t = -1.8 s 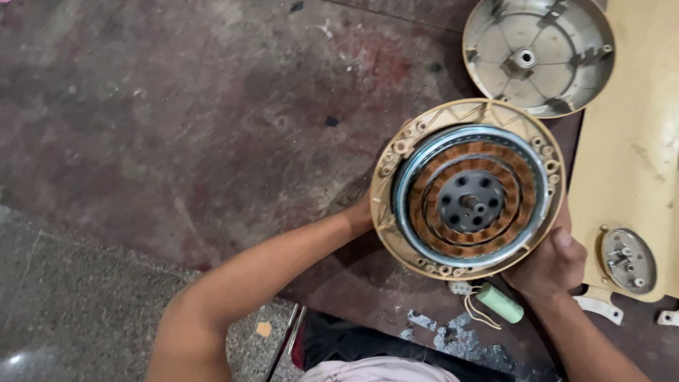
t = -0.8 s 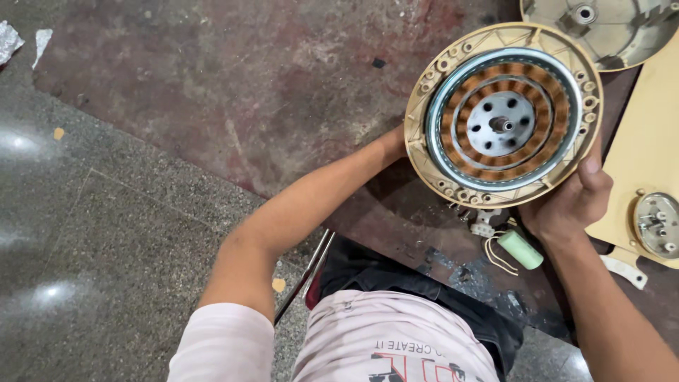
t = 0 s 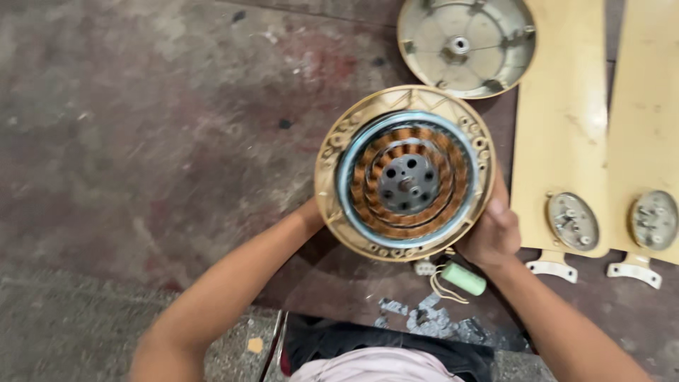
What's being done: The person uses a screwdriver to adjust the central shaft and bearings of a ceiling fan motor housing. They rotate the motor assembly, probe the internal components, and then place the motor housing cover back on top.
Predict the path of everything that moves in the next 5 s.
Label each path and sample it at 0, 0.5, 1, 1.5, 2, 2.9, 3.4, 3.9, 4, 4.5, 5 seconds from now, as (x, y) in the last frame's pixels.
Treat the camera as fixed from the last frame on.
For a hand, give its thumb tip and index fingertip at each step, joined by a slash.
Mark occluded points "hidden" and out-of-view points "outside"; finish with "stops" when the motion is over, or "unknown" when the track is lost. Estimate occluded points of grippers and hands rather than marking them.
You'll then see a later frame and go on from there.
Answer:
fan motor assembly with copper coils: (405, 174) (397, 173) (392, 171) (388, 170) (393, 171) (392, 171) (389, 170) (406, 164) (416, 161) (418, 155) (400, 133)
left hand: (367, 177)/(380, 171) (357, 181)/(372, 174) (353, 179)/(368, 167) (344, 173)/(360, 163) (354, 177)/(369, 165) (357, 192)/(371, 179) (354, 186)/(366, 170) (311, 121)/(372, 129) (303, 117)/(383, 127) (345, 138)/(375, 110) (326, 114)/(350, 93)
right hand: (499, 203)/(469, 147) (494, 192)/(465, 138) (491, 189)/(457, 137) (490, 193)/(466, 131) (482, 193)/(469, 127) (485, 188)/(463, 132) (496, 156)/(456, 133) (509, 164)/(473, 135) (519, 164)/(482, 132) (508, 172)/(498, 114) (455, 164)/(481, 98)

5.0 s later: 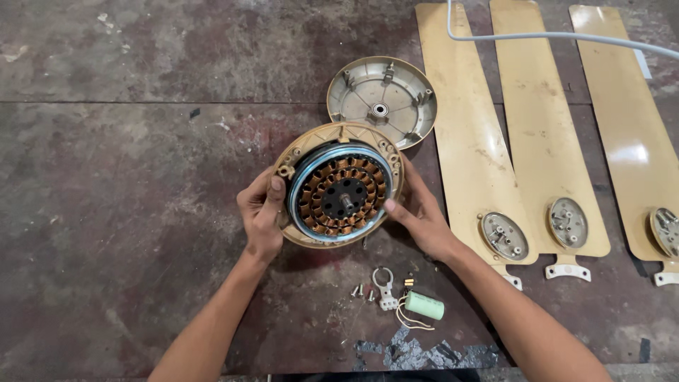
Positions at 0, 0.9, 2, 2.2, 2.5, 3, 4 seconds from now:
fan motor assembly with copper coils: (338, 187) (303, 175) (309, 177) stops
black-handled screwdriver: hidden (379, 208) (373, 202) (370, 211) (358, 235) (366, 223) (363, 233)
left hand: (275, 182)/(295, 164) (241, 164)/(263, 162) (263, 179)/(273, 173) (264, 179)/(274, 174) (263, 181)/(273, 174) (265, 179)/(275, 174) (273, 187)/(279, 164)
right hand: (385, 203)/(396, 152) (386, 228)/(380, 213) (373, 211)/(369, 197) (369, 223)/(365, 207) (363, 246)/(352, 220) (374, 234)/(385, 198) (363, 245)/(359, 229)

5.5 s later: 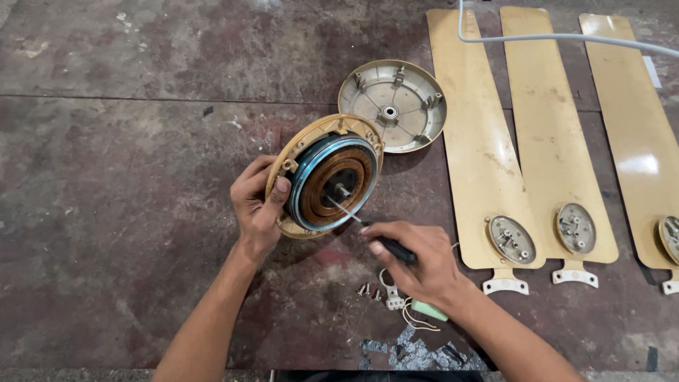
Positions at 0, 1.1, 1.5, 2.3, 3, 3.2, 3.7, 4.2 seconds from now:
black-handled screwdriver: (375, 231) (379, 232) (385, 214) (378, 230) (448, 189) (444, 188) (430, 187) (422, 184)
right hand: (375, 243)/(372, 229) (376, 240)/(369, 229) (381, 233)/(375, 220) (381, 234)/(376, 221) (469, 181)/(447, 189) (453, 175)/(437, 189) (428, 180)/(422, 175) (419, 187)/(420, 173)

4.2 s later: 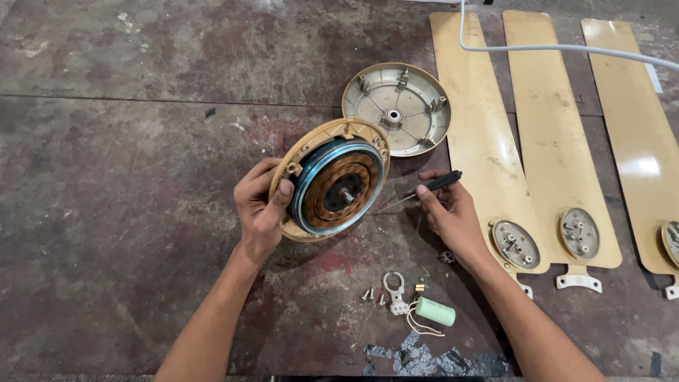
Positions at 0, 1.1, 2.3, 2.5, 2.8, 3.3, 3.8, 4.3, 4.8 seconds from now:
black-handled screwdriver: (424, 189) (411, 191) (404, 198) (392, 203) (380, 223) stops
right hand: (421, 192)/(422, 178) (415, 195)/(413, 187) (402, 205)/(405, 185) (400, 208)/(403, 187) (400, 209)/(403, 187) (400, 210)/(402, 189) (399, 209)/(400, 193) stops

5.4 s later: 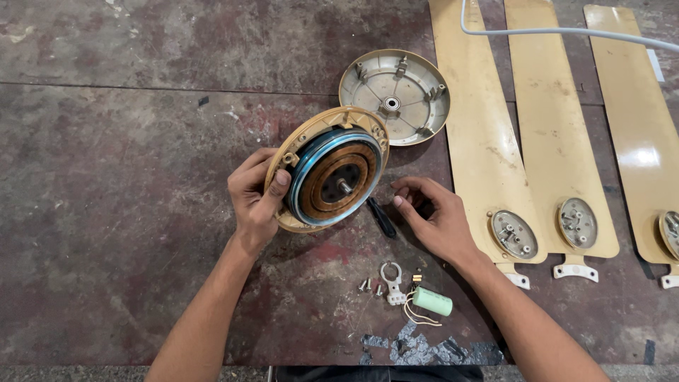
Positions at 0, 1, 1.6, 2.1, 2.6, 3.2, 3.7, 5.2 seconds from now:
black-handled screwdriver: (379, 213) (379, 213) (379, 213) (379, 213) (379, 213) (379, 213) (379, 214) (410, 233)
right hand: (398, 201)/(397, 186) (398, 200)/(397, 186) (397, 201)/(396, 187) (397, 201)/(396, 188) (397, 202)/(395, 189) (398, 202)/(395, 190) (386, 215)/(390, 195) (418, 263)/(430, 247)

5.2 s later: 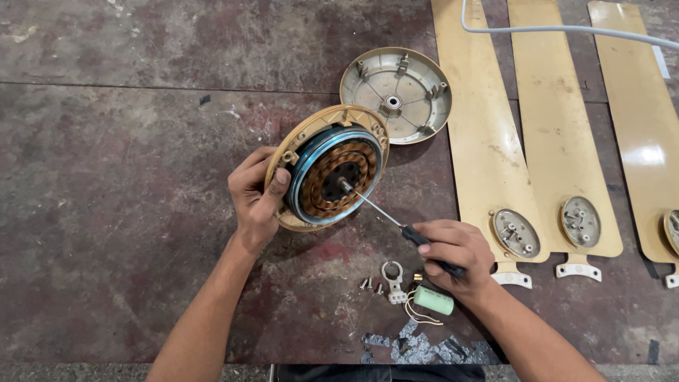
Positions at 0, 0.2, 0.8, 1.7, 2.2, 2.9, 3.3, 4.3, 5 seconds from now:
black-handled screwdriver: (410, 232) (405, 233) (401, 233) (400, 235) (385, 228) (388, 218) (388, 210) (390, 209) (376, 227)
left hand: (287, 172)/(295, 150) (288, 173)/(296, 152) (288, 174)/(295, 151) (289, 175)/(296, 152) (298, 178)/(303, 158) stops
right hand: (418, 263)/(431, 247) (410, 258)/(422, 246) (402, 255)/(415, 244) (405, 258)/(412, 251) (387, 247)/(393, 237) (389, 236)/(399, 226) (385, 230)/(392, 218) (391, 228)/(398, 218) (379, 250)/(383, 228)

